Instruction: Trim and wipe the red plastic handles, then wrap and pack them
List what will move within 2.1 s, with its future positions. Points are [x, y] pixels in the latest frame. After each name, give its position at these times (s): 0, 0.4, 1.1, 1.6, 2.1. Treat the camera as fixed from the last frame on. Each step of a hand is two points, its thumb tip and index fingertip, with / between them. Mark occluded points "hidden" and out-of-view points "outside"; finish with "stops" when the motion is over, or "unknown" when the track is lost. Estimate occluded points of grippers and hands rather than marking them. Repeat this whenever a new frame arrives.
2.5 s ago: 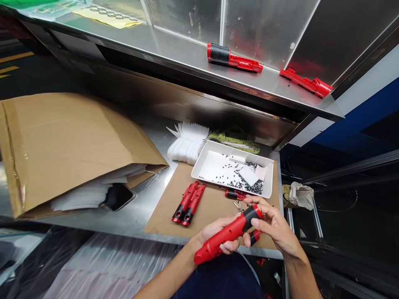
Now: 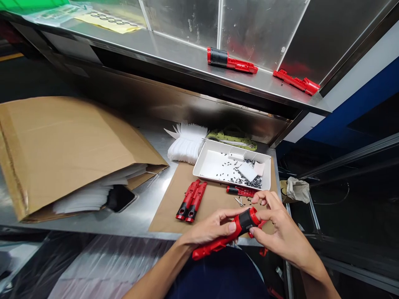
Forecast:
red plastic handle with black band: [227, 234] [230, 235] [225, 234] [219, 225] [204, 203]
left hand: [238, 228]/[254, 210] [242, 223]/[256, 209] [233, 215]/[249, 220] [183, 207]/[195, 211] [185, 207]/[181, 197]
right hand: [253, 228]/[251, 233] [255, 224]/[254, 227] [278, 217]/[278, 194] [228, 245]/[225, 232] [200, 218]/[206, 217]

